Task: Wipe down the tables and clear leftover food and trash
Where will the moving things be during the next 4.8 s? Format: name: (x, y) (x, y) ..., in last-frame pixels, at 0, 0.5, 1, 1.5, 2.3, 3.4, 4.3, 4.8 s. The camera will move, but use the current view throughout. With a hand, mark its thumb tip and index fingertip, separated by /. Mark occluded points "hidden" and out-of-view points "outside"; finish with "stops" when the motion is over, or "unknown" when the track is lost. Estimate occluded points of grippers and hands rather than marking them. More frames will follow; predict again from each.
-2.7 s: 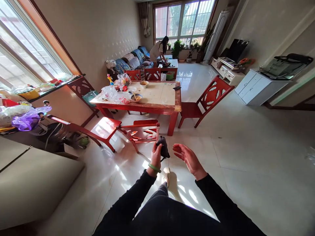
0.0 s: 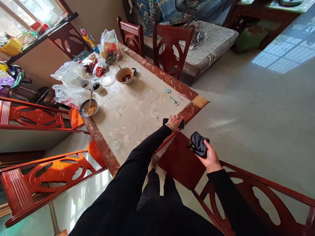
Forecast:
dark gray cleaning cloth: (198, 144) (182, 118) (171, 116) (152, 126) (151, 129) (193, 100) (186, 102) hidden
black smartphone: (174, 123) (157, 110) (134, 124) (150, 161) hidden (164, 170) (160, 127) (179, 105)
left hand: (177, 130)/(182, 117) (161, 116)/(165, 104) (140, 132)/(145, 121) (156, 173)/(164, 157) unknown
right hand: (201, 140)/(198, 138) (177, 121)/(179, 114) (172, 119)/(169, 113) (159, 128)/(151, 124) (155, 133)/(151, 124) (193, 100)/(192, 95) (184, 108)/(182, 102) unknown

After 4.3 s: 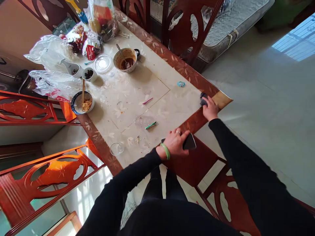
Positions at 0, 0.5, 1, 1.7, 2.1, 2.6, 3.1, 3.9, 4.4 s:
dark gray cleaning cloth: (203, 99) hidden hidden (147, 104) (176, 73) (153, 81) (174, 63) (141, 95) (158, 51)
black smartphone: (181, 142) (205, 111) (205, 102) (176, 85) stops
left hand: (188, 152)/(189, 132) (202, 120)/(207, 107) (200, 111)/(208, 97) (143, 111)/(145, 110) (142, 116)/(140, 100) (143, 117)/(139, 96) (139, 115)/(133, 97) (139, 115)/(133, 97) (141, 118)/(135, 99)

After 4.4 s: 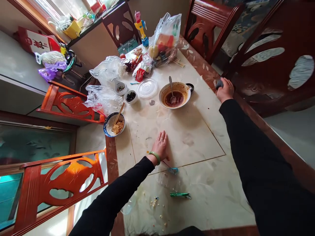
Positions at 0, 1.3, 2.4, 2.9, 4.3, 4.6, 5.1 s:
dark gray cleaning cloth: (219, 84) (216, 107) (196, 109) (172, 120) (257, 119) (196, 138) (185, 132)
left hand: (167, 161)/(168, 134) (169, 159)/(168, 132) (168, 158)/(168, 132) (168, 158)/(168, 132) (167, 155)/(167, 131) (166, 154)/(167, 131) (165, 151)/(166, 129)
right hand: (218, 87)/(218, 79) (208, 116)/(204, 106) (192, 119)/(186, 110) (180, 123)/(171, 117) (226, 136)/(218, 130) (206, 144)/(192, 135) (186, 140)/(177, 133)

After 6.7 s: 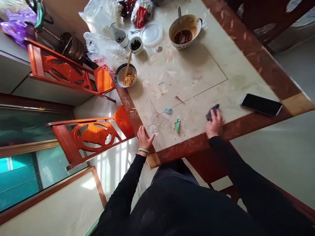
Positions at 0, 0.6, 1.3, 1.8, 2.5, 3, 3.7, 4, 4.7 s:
dark gray cleaning cloth: (213, 113) (201, 126) (185, 135) (173, 132) (202, 113) (186, 98) (212, 65) (179, 78) (175, 86)
small round clear plastic cup: (153, 130) (154, 127) (145, 143) (129, 143) (155, 139) (160, 136) (191, 120) (206, 116) (206, 116)
clear plastic blister tray: (166, 123) (166, 123) (166, 123) (166, 123) (166, 123) (166, 123) (166, 123) (166, 123) (159, 120)
small green tube: (178, 126) (178, 126) (177, 125) (168, 105) stops
left hand: (153, 134)/(144, 125) (158, 130)/(150, 120) (150, 146)/(144, 134) (136, 146)/(132, 133) (159, 143)/(152, 131) (164, 142)/(157, 128) (192, 130)/(191, 113) (206, 127)/(210, 112) (151, 121)/(153, 114)
right hand: (209, 120)/(210, 109) (199, 133)/(201, 123) (185, 144)/(187, 133) (172, 136)/(177, 127) (201, 118)/(201, 107) (192, 102)/(185, 93) (210, 73)/(206, 64) (181, 84)/(175, 77) (178, 89)/(171, 84)

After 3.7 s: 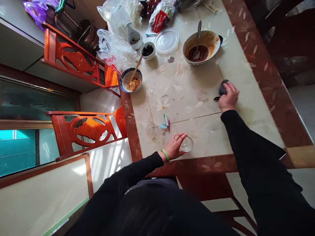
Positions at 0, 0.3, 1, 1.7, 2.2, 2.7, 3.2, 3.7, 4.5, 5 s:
dark gray cleaning cloth: (223, 88) (186, 94) (180, 101) (172, 114) (170, 115) (190, 107) (177, 120) (177, 115) (179, 109) (178, 102)
small round clear plastic cup: (186, 144) (202, 144) stops
clear plastic blister tray: (156, 132) (156, 132) (155, 132) (154, 133) (154, 134) (153, 134) (147, 140) (148, 145) (145, 151) (144, 150)
left hand: (185, 152)/(188, 135) (200, 152)/(208, 138) (147, 131)/(151, 124) (173, 125)/(170, 122) (147, 132)/(148, 133) (145, 126)/(146, 126) (137, 141)/(135, 142) (139, 147)/(136, 151) (138, 154)/(135, 158) (137, 152)/(135, 156)
right hand: (220, 96)/(218, 86) (186, 100)/(181, 92) (182, 105)/(176, 98) (174, 117)/(167, 110) (172, 118)/(165, 113) (189, 110)/(184, 104) (181, 123)/(174, 115) (182, 118)/(175, 112) (181, 110)/(175, 104) (178, 104)/(175, 102)

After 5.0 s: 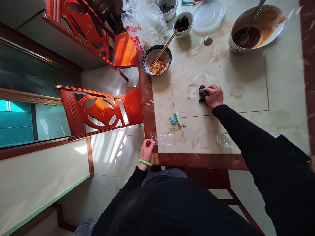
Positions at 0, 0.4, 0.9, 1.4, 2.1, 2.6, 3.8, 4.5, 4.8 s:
dark gray cleaning cloth: (203, 92) (204, 88) (190, 107) (189, 95) (177, 105) (186, 112) (193, 116) stops
clear plastic blister tray: (163, 139) (161, 140) (169, 141) (165, 142) (168, 137) (170, 130) (256, 126) (259, 125) (259, 125)
small pink stick: hidden hidden hidden hidden hidden hidden (175, 131) (235, 126) (264, 117)
left hand: (155, 140)/(152, 143) (153, 141)/(151, 144) (158, 141)/(155, 143) (157, 142)/(154, 145) (157, 137)/(154, 140) (161, 129)/(156, 132) (178, 122)/(180, 123) (202, 136)/(202, 134) (180, 135)/(180, 134)
right hand: (203, 94)/(199, 92) (204, 91)/(201, 91) (190, 104)/(186, 102) (190, 98)/(187, 97) (177, 104)/(172, 101) (185, 117)/(179, 111) (259, 126)/(256, 115) (233, 129)/(232, 126) (241, 117)/(251, 115)

